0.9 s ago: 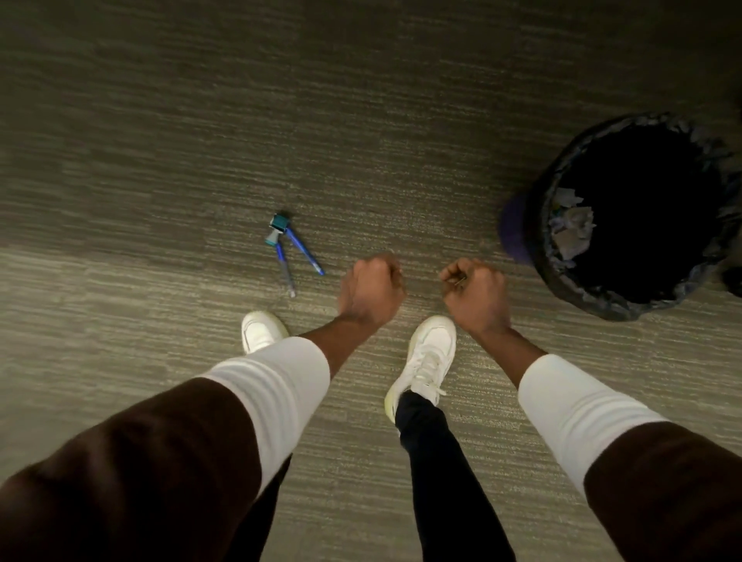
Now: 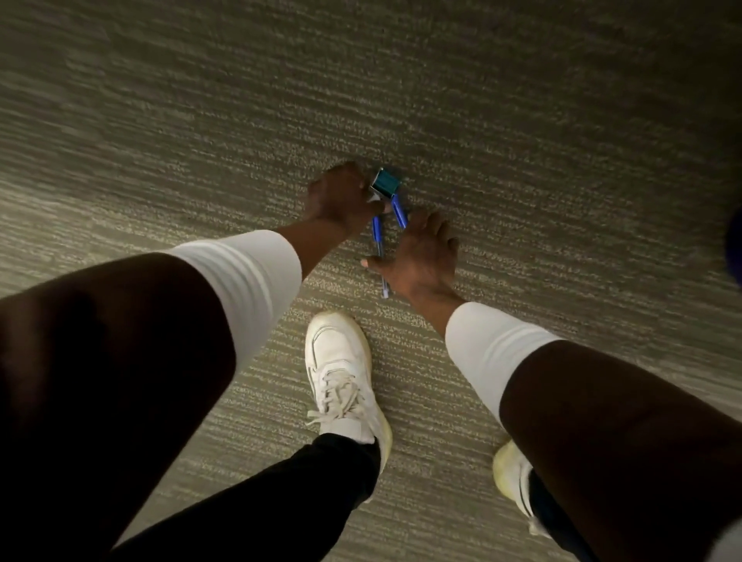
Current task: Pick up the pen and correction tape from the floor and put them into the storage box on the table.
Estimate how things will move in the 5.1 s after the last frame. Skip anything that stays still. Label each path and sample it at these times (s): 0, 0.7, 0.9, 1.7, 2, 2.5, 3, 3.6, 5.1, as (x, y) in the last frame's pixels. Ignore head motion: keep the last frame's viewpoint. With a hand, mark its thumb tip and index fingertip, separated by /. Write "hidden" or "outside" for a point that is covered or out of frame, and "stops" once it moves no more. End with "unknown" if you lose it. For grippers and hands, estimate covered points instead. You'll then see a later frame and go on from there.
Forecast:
two blue pens: (388, 229) (414, 239) (448, 261) hidden hidden hidden hidden hidden hidden
teal and silver correction tape: (385, 185) (375, 194) (391, 208) hidden hidden hidden hidden hidden hidden
left hand: (392, 206)/(364, 191) (375, 212)/(361, 195) (393, 223)/(374, 210) unknown
right hand: (365, 260)/(421, 218) (414, 257)/(425, 243) (443, 282)/(451, 270) unknown

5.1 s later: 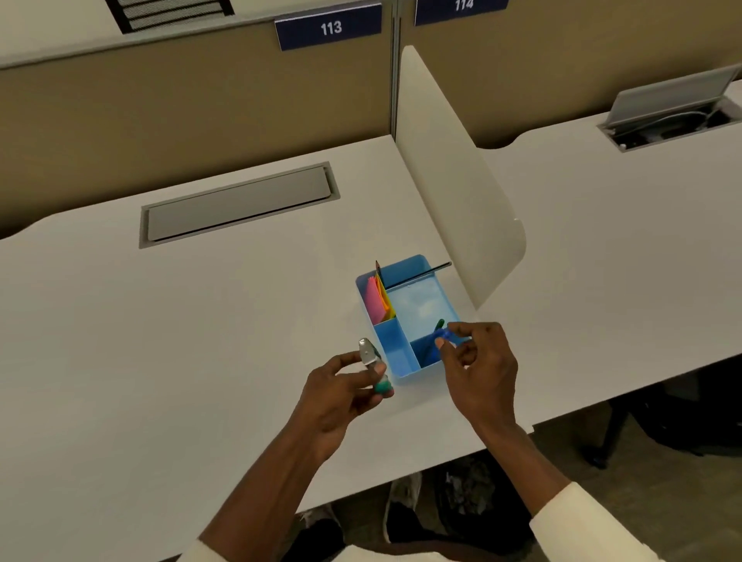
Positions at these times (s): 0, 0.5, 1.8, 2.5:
teal and silver correction tape: (376, 369) (389, 373) (399, 356) (397, 356)
left hand: (382, 369)/(369, 356) (391, 359)/(391, 375) (378, 328)/(373, 342) (379, 328)/(374, 342)
right hand: (438, 343)/(453, 328) (387, 392)/(406, 373) (390, 357)/(411, 352) (396, 365)/(411, 354)

